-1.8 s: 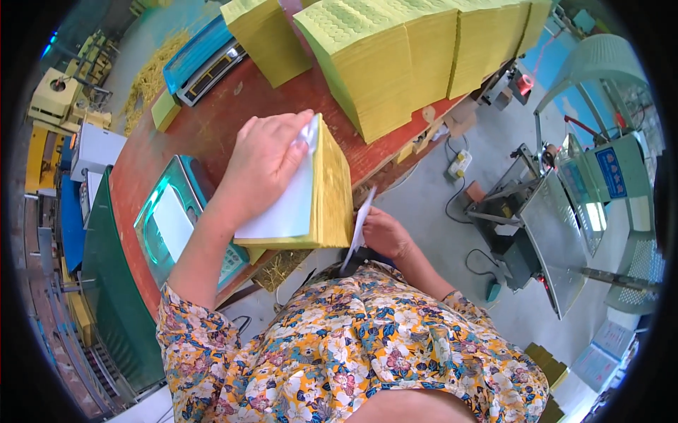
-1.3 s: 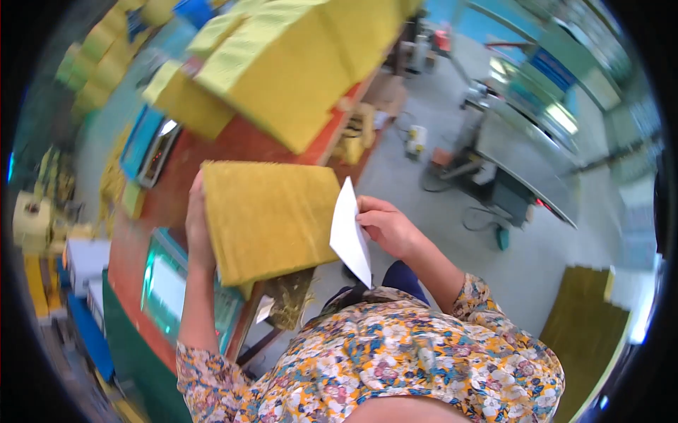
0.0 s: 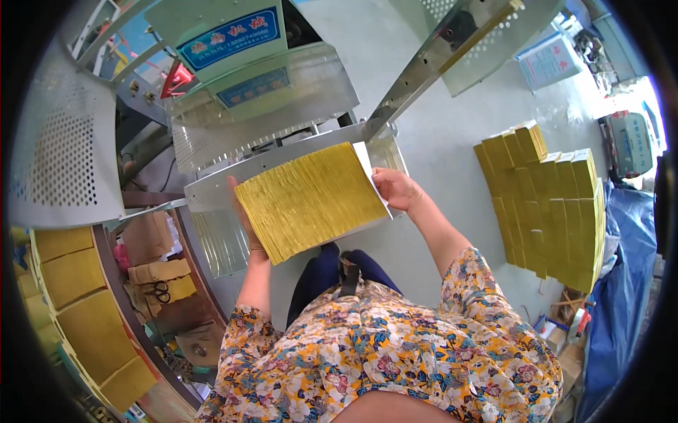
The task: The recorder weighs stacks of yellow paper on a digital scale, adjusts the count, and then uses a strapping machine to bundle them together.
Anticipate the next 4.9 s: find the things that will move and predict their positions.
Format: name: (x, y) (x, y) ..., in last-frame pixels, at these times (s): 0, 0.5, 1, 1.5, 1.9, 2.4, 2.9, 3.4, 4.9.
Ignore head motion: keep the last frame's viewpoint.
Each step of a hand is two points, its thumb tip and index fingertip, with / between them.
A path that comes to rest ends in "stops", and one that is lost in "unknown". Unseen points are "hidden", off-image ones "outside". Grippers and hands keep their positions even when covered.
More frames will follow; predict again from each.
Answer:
stack of yellow paper: (311, 202) (306, 210) (304, 207) (304, 205) (303, 206) (303, 205) (301, 164) (304, 159) (298, 130)
white paper sheet: (368, 169) (369, 190) (373, 195) hidden hidden hidden hidden hidden hidden
left hand: (247, 195)/(265, 181) (243, 208)/(228, 194) (228, 225)/(238, 207) (233, 220)/(239, 203) (235, 221)/(240, 206) (234, 217)/(246, 201) (239, 172)/(255, 158) (251, 162)/(259, 150) (259, 147)/(255, 136)
right hand: (375, 177)/(365, 177) (365, 188)/(357, 173) (372, 177)/(356, 177) (368, 181)/(355, 177) (366, 185)/(355, 178) (367, 178)/(354, 173) (362, 144)/(349, 136) (362, 143)/(351, 136) (351, 118)/(338, 113)

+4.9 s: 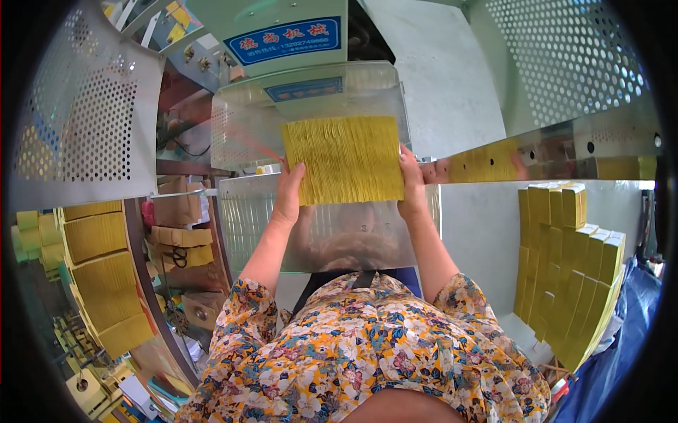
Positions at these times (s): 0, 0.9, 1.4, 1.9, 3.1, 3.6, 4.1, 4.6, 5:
stack of yellow paper: (344, 160) (360, 155) (323, 212) (322, 206) (317, 236) (343, 247) (321, 250) (313, 244) (331, 235)
white paper sheet: hidden hidden (375, 182) hidden (361, 215) (364, 216) (359, 214) hidden hidden
red plastic strap: (254, 145) (361, 139) (324, 196) (321, 184) hidden (358, 196) (352, 185) (347, 220) (343, 247)
left hand: (301, 165)/(301, 147) (321, 150)/(321, 133) (277, 220)/(284, 212) (265, 194)/(283, 190) (262, 232)/(268, 214) (304, 244)/(307, 211) (358, 216)/(358, 201) (246, 253)/(262, 228) (278, 248)/(293, 230)
right hand: (403, 157)/(392, 143) (415, 151)/(403, 143) (383, 191)/(371, 188) (374, 181)/(365, 177) (366, 198)/(357, 178) (390, 194)/(382, 183) (365, 203)/(358, 193) (371, 206)/(358, 191) (398, 215)/(384, 196)

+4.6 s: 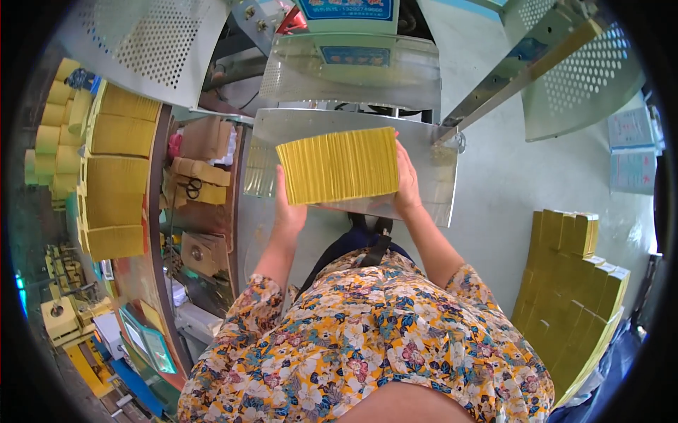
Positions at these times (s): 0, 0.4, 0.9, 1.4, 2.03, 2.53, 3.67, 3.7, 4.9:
stack of yellow paper: (339, 166) (360, 155) (371, 151) (373, 177) stops
red plastic strap: (373, 165) (363, 191) (372, 187) (372, 168) (380, 168) (380, 169) (375, 171) stops
left hand: (270, 169)/(291, 154) (305, 164)/(321, 160) (289, 152)/(306, 138) (302, 145)/(316, 160) (328, 170)/(332, 158) (327, 165)/(333, 153) (318, 173)/(321, 168) (319, 173)/(322, 168) (315, 134)/(339, 142)
right hand: (399, 153)/(389, 140) (423, 163)/(413, 148) (443, 140)/(428, 127) (431, 153)/(421, 158) (430, 175)/(425, 168) (432, 175)/(427, 176) (430, 177)/(425, 176) (428, 176)/(424, 176) (438, 183)/(429, 176)

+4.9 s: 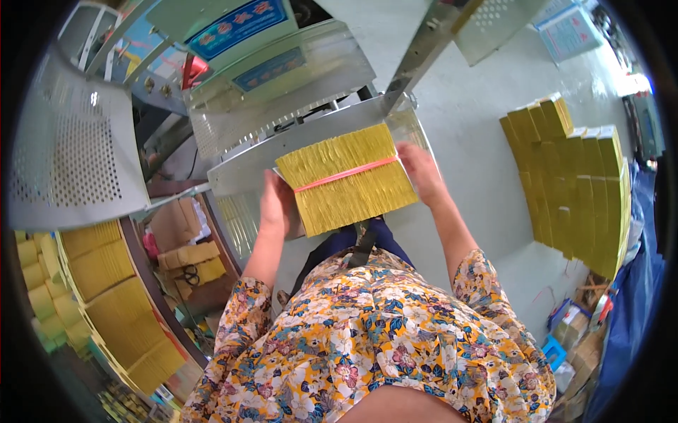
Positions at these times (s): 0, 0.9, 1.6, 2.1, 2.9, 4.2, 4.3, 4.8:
stack of yellow paper: (346, 179) (475, 203) (548, 189) (540, 180) (554, 150) (580, 80) (582, 86) (562, 129)
white paper sheet: hidden hidden hidden hidden hidden (560, 47) (560, 58) (557, 104)
white paper sheet: hidden (491, 212) (556, 205) (554, 199) (565, 167) (593, 103) (595, 110) hidden
red plastic strap: (345, 173) (474, 207) (546, 198) (542, 180) (556, 147) (579, 78) (582, 85) (563, 130)
left hand: (270, 170)/(294, 163) (472, 183)/(472, 183) (527, 157)/(530, 169) (520, 146)/(524, 159) (546, 104)/(546, 118) (576, 56)/(565, 58) (580, 65)/(570, 66) (568, 115)/(558, 112)
right hand: (406, 149)/(394, 147) (551, 220)/(552, 205) (584, 215)/(583, 207) (567, 209)/(566, 201) (566, 172)/(560, 163) (591, 94)/(585, 106) (593, 99)/(589, 112) (576, 137)/(568, 151)

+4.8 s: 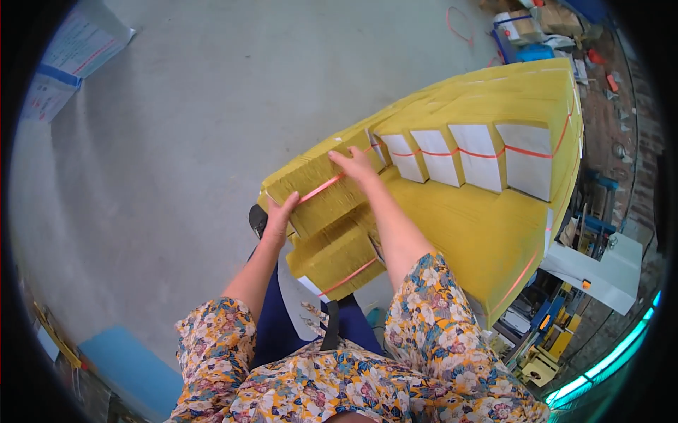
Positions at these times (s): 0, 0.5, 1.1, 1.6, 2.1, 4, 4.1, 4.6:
stack of yellow paper: (318, 188) (360, 163) (358, 169) (358, 169) (352, 161) hidden hidden hidden
white paper sheet: (285, 224) (322, 171) (328, 184) (333, 194) (328, 184) hidden hidden hidden
red plastic strap: (320, 189) (365, 162) (355, 167) (360, 163) (354, 160) hidden hidden hidden
left hand: (297, 194)/(284, 182) (352, 173)/(328, 164) (333, 169)/(322, 156) (345, 162)/(325, 148) (269, 195)/(242, 193) (476, 262)/(472, 256) (484, 286)/(483, 280) (489, 370)/(490, 369)
right hand: (329, 152)/(345, 149) (347, 169)/(366, 159) (324, 248)/(337, 221) (303, 275)/(310, 247) (312, 309)/(311, 282) (408, 293)/(405, 289) (415, 304)/(413, 303) (427, 349)/(425, 346)

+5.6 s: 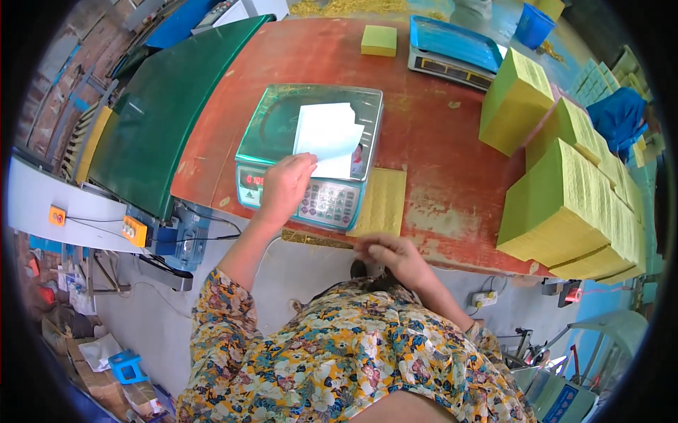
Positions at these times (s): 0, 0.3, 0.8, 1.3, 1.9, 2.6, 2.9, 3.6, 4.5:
stack of yellow paper: (551, 206) (551, 206) (551, 206) (551, 206) (551, 206) (551, 206) (551, 206) (528, 261) (503, 375)
white paper sheet: (331, 141) (341, 149) (337, 140) (390, 139) (582, 166) (557, 165) (566, 174) (556, 237) (521, 341)
white paper sheet: (331, 141) (343, 149) (346, 145) (407, 127) (486, 251) (485, 274) (493, 276) (496, 294) outside
left hand: (316, 171)/(316, 165) (330, 179)/(325, 178) (350, 186)/(342, 174) (381, 151)/(387, 147) (576, 152)/(568, 108) (546, 147)/(548, 125) (573, 146)/(577, 130) (555, 234)/(559, 219) (522, 345)/(533, 334)
right hand: (371, 250)/(361, 242) (367, 160)/(352, 157) (371, 151)/(365, 159) (422, 174)/(424, 162) (498, 269)/(499, 273) (495, 289)/(495, 289) (503, 294)/(502, 290) (501, 297)/(500, 284) outside/(494, 422)

